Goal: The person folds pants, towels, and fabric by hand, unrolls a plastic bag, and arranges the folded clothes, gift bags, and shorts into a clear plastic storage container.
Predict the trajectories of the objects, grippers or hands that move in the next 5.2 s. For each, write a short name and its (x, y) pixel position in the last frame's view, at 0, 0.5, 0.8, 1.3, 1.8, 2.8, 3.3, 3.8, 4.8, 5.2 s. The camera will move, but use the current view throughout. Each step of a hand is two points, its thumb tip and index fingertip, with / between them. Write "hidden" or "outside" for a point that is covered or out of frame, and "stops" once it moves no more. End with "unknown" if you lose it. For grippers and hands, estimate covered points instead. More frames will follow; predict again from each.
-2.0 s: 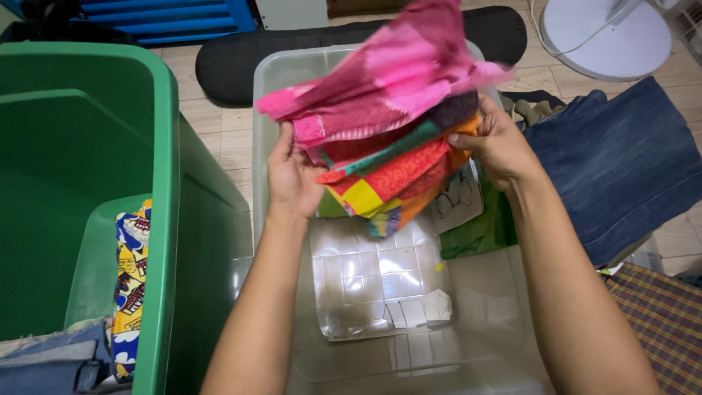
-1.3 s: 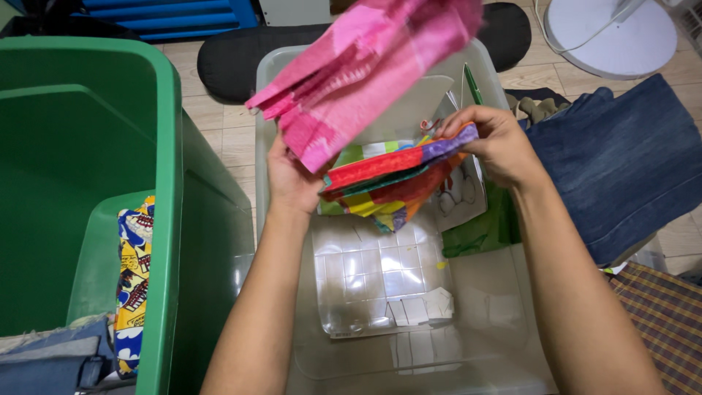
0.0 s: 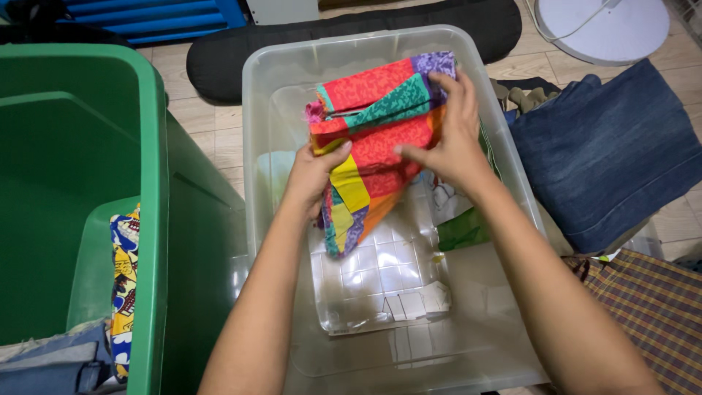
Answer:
colorful patchwork and pink fabric bundle: (378, 143) (380, 200) (399, 226) (438, 156) (426, 157) (484, 179) (585, 242) (456, 371) (316, 289) (310, 209)
left hand: (347, 147)/(348, 135) (378, 168)/(379, 156) (386, 189)/(388, 181) (342, 139)/(335, 137) (352, 153)/(329, 132) (379, 145)/(344, 98) (327, 239)/(301, 200) (256, 241)/(391, 150) (174, 240)/(293, 135) (245, 172)/(335, 131)
right hand: (406, 146)/(440, 79) (381, 221)/(386, 115) (408, 215)/(397, 200) (435, 124)/(436, 107) (452, 106)/(423, 99) (461, 111)/(467, 81) (587, 115)/(572, 48) unknown

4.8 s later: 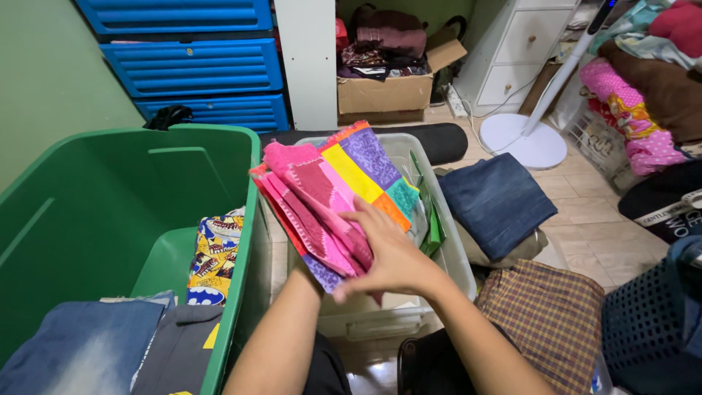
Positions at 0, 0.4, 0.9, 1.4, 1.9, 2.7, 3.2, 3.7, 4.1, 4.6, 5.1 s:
colorful patchwork and pink fabric bundle: (335, 203) (331, 192) (326, 200) (365, 201) (333, 195) (362, 181) (453, 215) outside outside outside outside
left hand: (294, 181)/(328, 163) (310, 174)/(342, 169) (302, 178)/(336, 168) (295, 177)/(325, 160) (310, 162)/(335, 138) (315, 171)/(339, 166) (438, 209)/(442, 199) (606, 378)/(591, 358) outside/(573, 367) (409, 236)/(408, 228) (313, 230)/(308, 222)
right hand: (338, 292)/(350, 214) (382, 234)/(371, 217) (363, 242)/(365, 195) (445, 183)/(427, 178) (351, 248)/(356, 193) (403, 193)/(401, 189) (520, 243)/(516, 224) outside outside (543, 349)/(550, 338) (400, 272)/(396, 266)

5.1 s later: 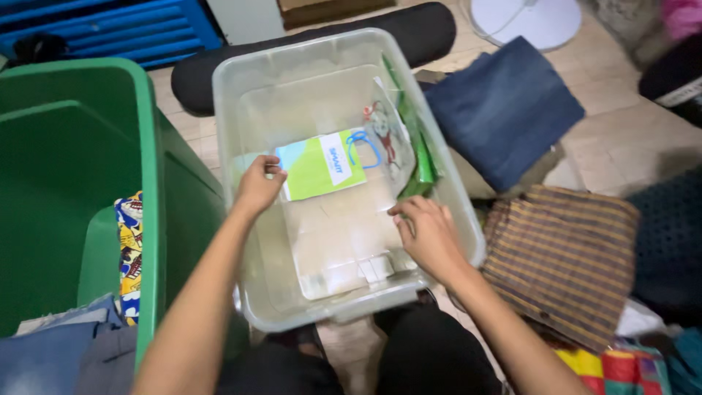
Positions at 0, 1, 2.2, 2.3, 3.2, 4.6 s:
white teddy bear gift bag: (388, 134) (388, 134) (388, 134) (388, 134) (313, 137) (334, 247)
green gift bag: (415, 148) (415, 148) (395, 133) (396, 131) (379, 107) (359, 115)
left hand: (282, 173)/(274, 162) (321, 170)/(313, 161) (310, 147)/(301, 144) (309, 151)/(300, 149) (276, 165)/(265, 160) (307, 246)/(285, 234)
right hand: (397, 222)/(392, 215) (451, 147)/(475, 107) (409, 150)/(408, 125) (410, 147)/(407, 121) (389, 120)/(393, 90) (391, 102)/(396, 88)

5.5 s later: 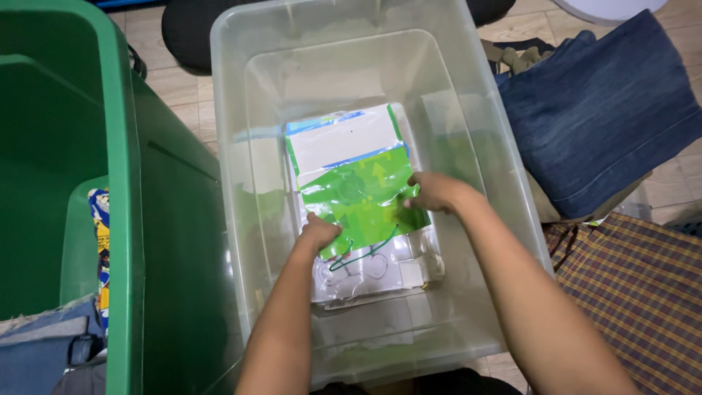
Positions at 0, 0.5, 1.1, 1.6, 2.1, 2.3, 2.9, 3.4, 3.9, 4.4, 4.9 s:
green gift bag: (356, 181) (358, 177) (355, 145) stops
folded dark blue jeans: (598, 112) (598, 112) (598, 112) (598, 112) (598, 112) (609, 104) outside (445, 175) (352, 122) (377, 197) (400, 195)
left hand: (342, 228)/(308, 213) (326, 201)/(322, 201) (458, 179)/(445, 146) (544, 161)/(519, 142) (518, 180)/(508, 153) (521, 184)/(512, 157) (618, 118)/(579, 115) (287, 74)/(403, 101) (255, 129)/(292, 97) (290, 171)/(311, 179) (347, 176)/(344, 163)
right hand: (406, 206)/(412, 182) (400, 212)/(402, 185) (542, 112)/(547, 92) (531, 177)/(588, 125) (528, 174)/(585, 133) (538, 164)/(592, 115) outside (480, 251)/(424, 218) (463, 135)/(429, 118) (483, 161)/(428, 147) (453, 169)/(460, 136)

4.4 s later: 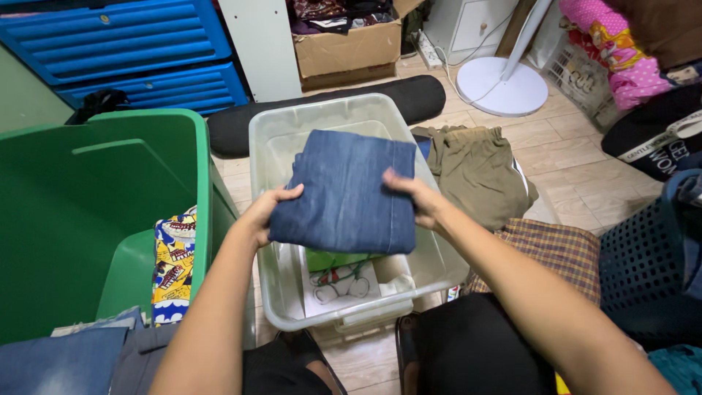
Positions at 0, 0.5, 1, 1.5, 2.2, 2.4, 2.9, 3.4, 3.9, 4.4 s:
folded dark blue jeans: (349, 192) (362, 194) (355, 237) (344, 235) (355, 261) (353, 271) stops
olive shorts with white stripe: (477, 176) (477, 176) (477, 176) (477, 176) (477, 176) (477, 176) (477, 176) (477, 176) (498, 145) (490, 155)
left hand: (303, 185)/(313, 195) (333, 187)/(332, 189) (328, 221)/(319, 232) (319, 231)/(300, 226) (327, 270)/(310, 275) (329, 266)/(314, 266) (385, 183)/(381, 166) (425, 164)/(428, 162) (437, 166)/(437, 162) (465, 151)/(468, 162)
right hand: (396, 166)/(374, 170) (388, 178)/(393, 166) (376, 222)/(381, 228) (370, 226)/(374, 222) (375, 243)/(383, 245) (371, 242)/(385, 231) (445, 164)/(442, 150) (470, 223)/(469, 186) (520, 140)/(508, 149) (459, 198)/(463, 169)

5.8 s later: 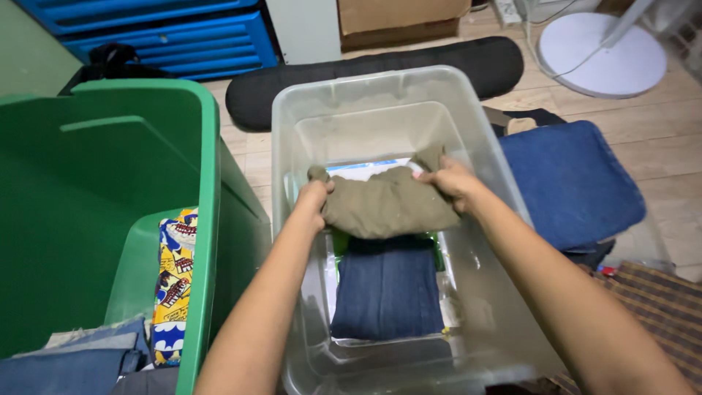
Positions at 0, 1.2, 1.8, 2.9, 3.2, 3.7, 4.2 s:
olive shorts with white stripe: (386, 203) (381, 202) (374, 209) (375, 195) (379, 197) (369, 194) (369, 194)
left hand: (335, 185)/(337, 183) (363, 239)/(368, 218) (373, 235)/(353, 197) (384, 240)/(362, 200) (382, 242)/(365, 200) (411, 194)/(396, 167) (505, 168)/(508, 142)
right hand: (412, 179)/(414, 169) (398, 268)/(405, 232) (394, 200)/(435, 193) (389, 222)/(390, 198) (387, 240)/(383, 205) (444, 140)/(434, 124) (516, 261)/(527, 202)

